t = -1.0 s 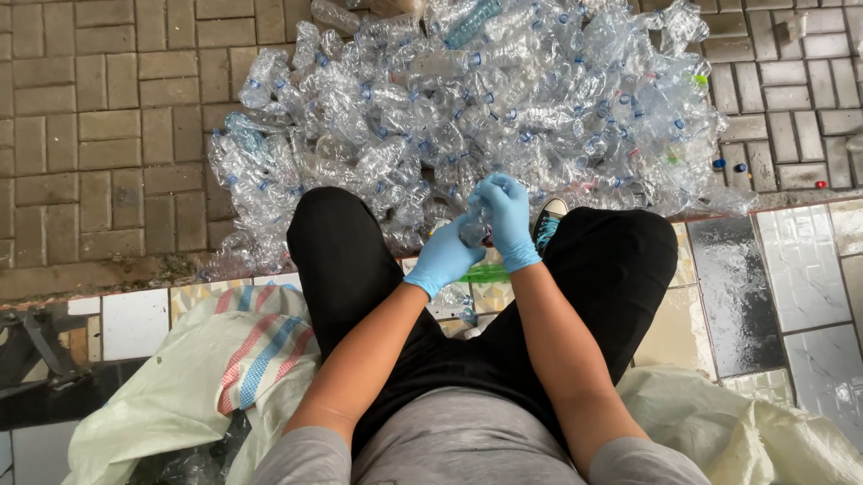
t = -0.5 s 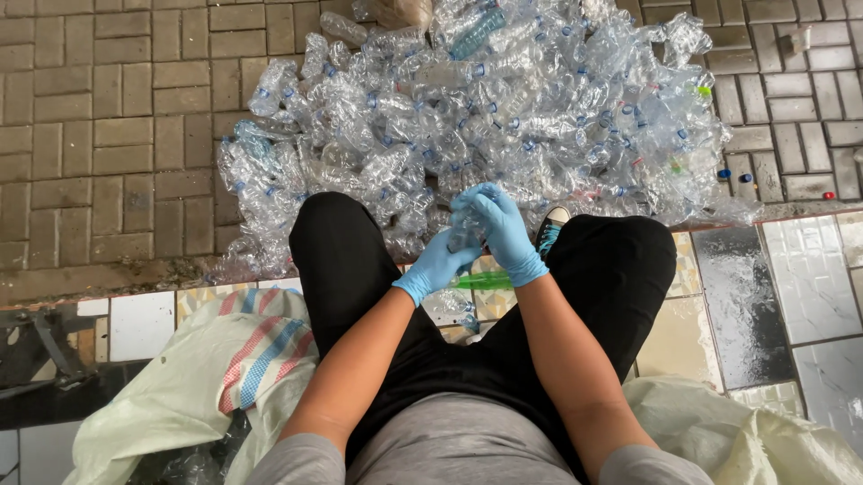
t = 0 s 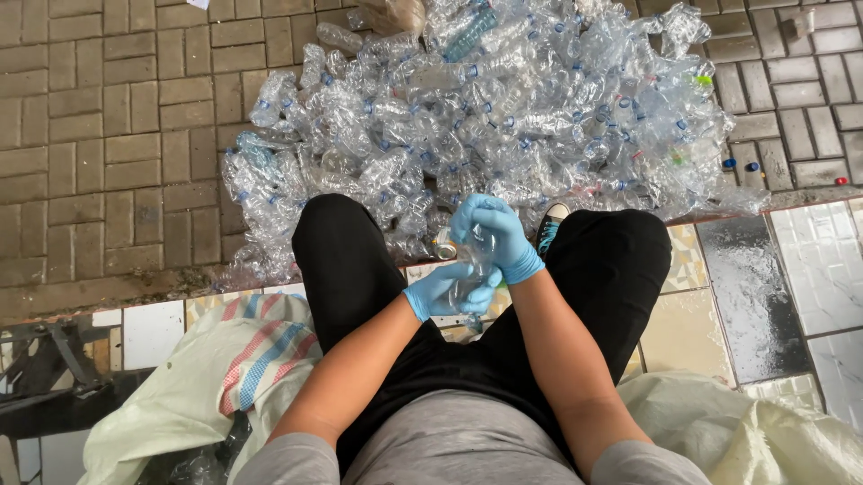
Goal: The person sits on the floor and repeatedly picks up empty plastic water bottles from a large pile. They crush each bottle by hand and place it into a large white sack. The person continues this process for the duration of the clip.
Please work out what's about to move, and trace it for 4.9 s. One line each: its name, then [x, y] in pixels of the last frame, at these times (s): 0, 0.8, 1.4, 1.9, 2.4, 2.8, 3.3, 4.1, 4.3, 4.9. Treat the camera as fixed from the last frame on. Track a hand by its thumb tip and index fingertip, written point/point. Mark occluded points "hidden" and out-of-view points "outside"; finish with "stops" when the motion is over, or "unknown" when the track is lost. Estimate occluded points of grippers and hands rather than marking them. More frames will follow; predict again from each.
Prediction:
clear plastic bottle with blue cap: [472, 261] [465, 257] [474, 271] [463, 245] [445, 236] [447, 239] [445, 242] [472, 267] [469, 251] [450, 187]
left hand: [479, 261]/[494, 277] [490, 270]/[478, 281] [477, 293]/[488, 286] [482, 267]/[474, 270] [460, 254]/[457, 254] [458, 258]/[454, 259] [467, 262]/[465, 261] [488, 284]/[479, 305] [495, 280]/[479, 290] [469, 211]/[470, 216]
right hand: [471, 216]/[461, 224] [442, 229]/[444, 234] [467, 211]/[458, 226] [459, 195]/[458, 212] [454, 201]/[453, 212] [461, 211]/[461, 222] [446, 211]/[448, 220] [466, 192]/[460, 215] [440, 180]/[443, 206] [447, 148]/[451, 167]

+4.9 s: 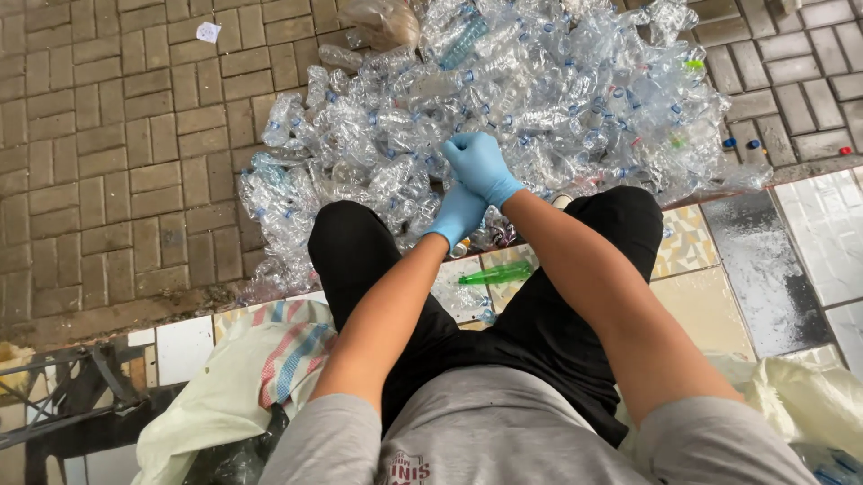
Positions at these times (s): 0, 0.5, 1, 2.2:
clear plastic bottle with blue cap: [456, 181] hidden hidden [164, 441]
left hand: [475, 201]/[476, 207] [490, 197]/[491, 203] [494, 195]/[493, 202] [200, 430]/[169, 477]

